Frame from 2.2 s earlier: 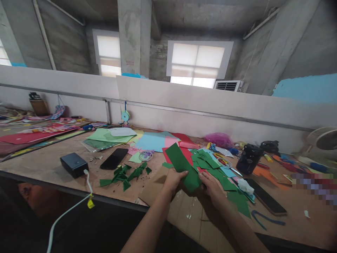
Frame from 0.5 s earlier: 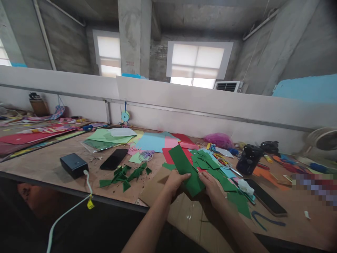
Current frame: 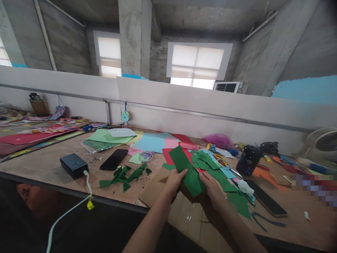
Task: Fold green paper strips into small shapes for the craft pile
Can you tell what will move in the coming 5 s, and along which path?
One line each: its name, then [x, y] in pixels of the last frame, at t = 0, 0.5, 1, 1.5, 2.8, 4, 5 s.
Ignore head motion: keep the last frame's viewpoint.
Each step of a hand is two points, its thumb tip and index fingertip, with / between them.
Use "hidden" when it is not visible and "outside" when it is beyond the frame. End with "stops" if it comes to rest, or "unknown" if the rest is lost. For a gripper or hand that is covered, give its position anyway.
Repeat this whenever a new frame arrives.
green paper strip: [187, 171] [187, 172] [188, 174] [190, 175] [186, 170] [182, 162] [184, 163]
small red-handled scissors: hidden hidden hidden hidden [210, 175] [202, 170] [205, 173]
left hand: [190, 170]/[190, 169] [190, 170]/[190, 169] [192, 172]/[192, 171] [193, 173]/[193, 171] [188, 169]/[187, 167] [193, 173]/[193, 171] [195, 174]/[193, 171]

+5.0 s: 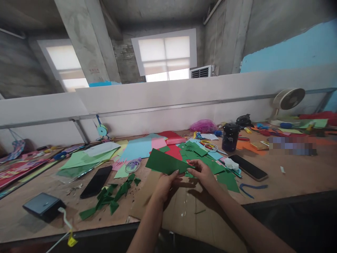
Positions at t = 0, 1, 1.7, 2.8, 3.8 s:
green paper strip: [168, 163] [168, 164] [171, 164] [172, 161] [177, 163]
left hand: [181, 171]/[180, 167] [182, 172]/[181, 171] [183, 173]/[182, 173] [180, 172]/[178, 170] [172, 167]/[172, 172]
right hand: [188, 169]/[190, 165] [188, 169]/[192, 173] [186, 174]/[191, 177] [186, 176]/[194, 179] [177, 170]/[177, 165]

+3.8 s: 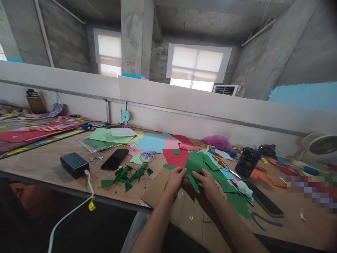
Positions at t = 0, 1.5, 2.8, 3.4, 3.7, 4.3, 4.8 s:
green paper strip: [194, 167] [199, 177] [195, 174] [202, 170] stops
right hand: [193, 173]/[192, 169] [199, 174]/[200, 171] [200, 170]/[199, 168] [200, 169]/[197, 169] [200, 169]/[197, 168] [199, 170]/[196, 169] [201, 168]/[199, 169]

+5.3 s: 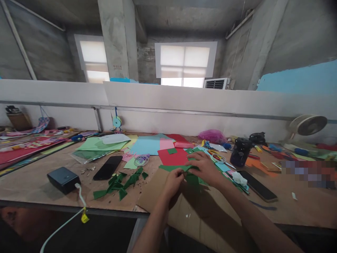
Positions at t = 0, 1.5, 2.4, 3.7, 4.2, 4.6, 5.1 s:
green paper strip: [191, 172] [189, 160] [189, 160] [184, 157] [190, 161] [197, 159] [192, 161]
left hand: [186, 174]/[184, 179] [183, 168]/[181, 172] [183, 168]/[180, 173] [178, 165]/[179, 169] [177, 170]/[183, 160] [180, 171]/[184, 161] [185, 170]/[184, 172]
right hand: [191, 169]/[186, 165] [188, 165]/[191, 166] [190, 164]/[191, 166] [194, 161]/[197, 163] unknown

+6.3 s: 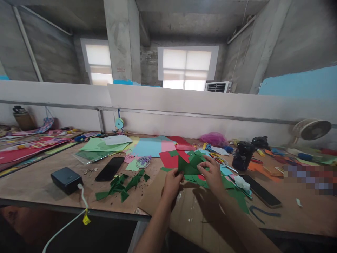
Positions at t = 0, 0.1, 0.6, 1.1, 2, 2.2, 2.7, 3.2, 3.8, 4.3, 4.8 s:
small red-handled scissors: hidden hidden [206, 176] [212, 173] [205, 167] [205, 168] [213, 169] [206, 176] [202, 177] stops
left hand: [185, 172]/[185, 175] [184, 171]/[183, 174] [183, 168]/[182, 173] [183, 169]/[181, 173] [185, 169]/[183, 170] [187, 172]/[185, 172] [183, 169]/[181, 169] stops
right hand: [200, 165]/[199, 168] [201, 166]/[201, 169] [212, 178]/[209, 177] [217, 176]/[216, 176] [198, 171]/[205, 173] [196, 172]/[202, 174] [210, 171]/[208, 174] [208, 174]/[205, 182] [203, 173]/[202, 183] stops

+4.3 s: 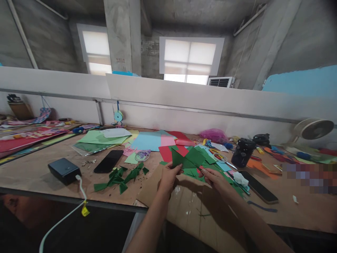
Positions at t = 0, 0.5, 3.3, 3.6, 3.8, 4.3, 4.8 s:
green paper strip: [188, 159] [189, 158] [190, 164] [191, 162] [187, 164] [187, 168] [189, 169]
small red-handled scissors: [201, 172] [201, 172] hidden hidden hidden [219, 182] [219, 182]
right hand: [203, 168]/[200, 178] [203, 168]/[200, 178] [203, 163]/[205, 176] [206, 168]/[205, 162] [199, 165]/[196, 153] [194, 174]/[190, 171] [197, 166]/[194, 165]

